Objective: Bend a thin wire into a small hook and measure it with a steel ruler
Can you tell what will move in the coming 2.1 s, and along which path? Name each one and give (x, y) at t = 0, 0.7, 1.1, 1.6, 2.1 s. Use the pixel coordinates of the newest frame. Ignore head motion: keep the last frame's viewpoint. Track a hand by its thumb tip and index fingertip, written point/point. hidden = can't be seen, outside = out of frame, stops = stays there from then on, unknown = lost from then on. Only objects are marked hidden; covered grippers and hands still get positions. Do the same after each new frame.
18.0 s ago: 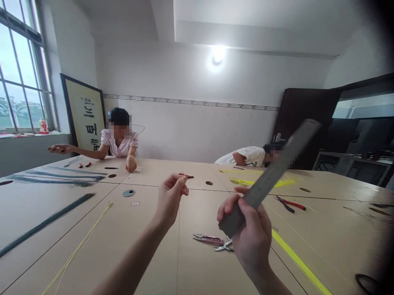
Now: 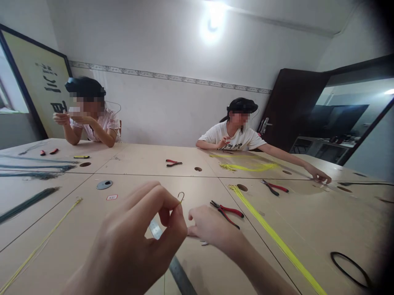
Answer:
small silver scissors: (204, 243) hidden hidden (203, 242) (193, 215)
left hand: (168, 204)/(172, 219) (172, 205)/(176, 221) (173, 207)/(180, 219) (173, 208)/(178, 221) (173, 206)/(175, 225)
right hand: (188, 231)/(193, 229) (193, 237)/(195, 232) (193, 235)/(194, 230) (190, 233)/(193, 228) (194, 219)/(198, 216)

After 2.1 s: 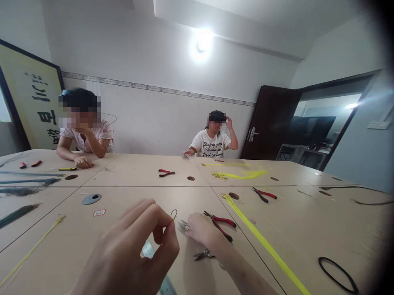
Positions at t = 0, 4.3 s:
small wire hook with thin line: (174, 215) (182, 220)
small silver scissors: (186, 227) (208, 238)
left hand: (163, 219)/(164, 239) (167, 230)/(171, 250)
right hand: (188, 231)/(191, 228) (167, 230)/(166, 237)

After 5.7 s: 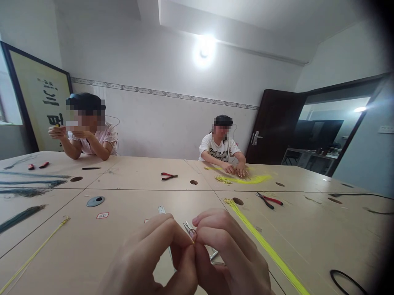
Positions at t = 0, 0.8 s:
small wire hook with thin line: (194, 236) (191, 228)
left hand: (177, 243)/(182, 264) (178, 232)/(181, 256)
right hand: (201, 239)/(195, 254) (199, 231)/(196, 244)

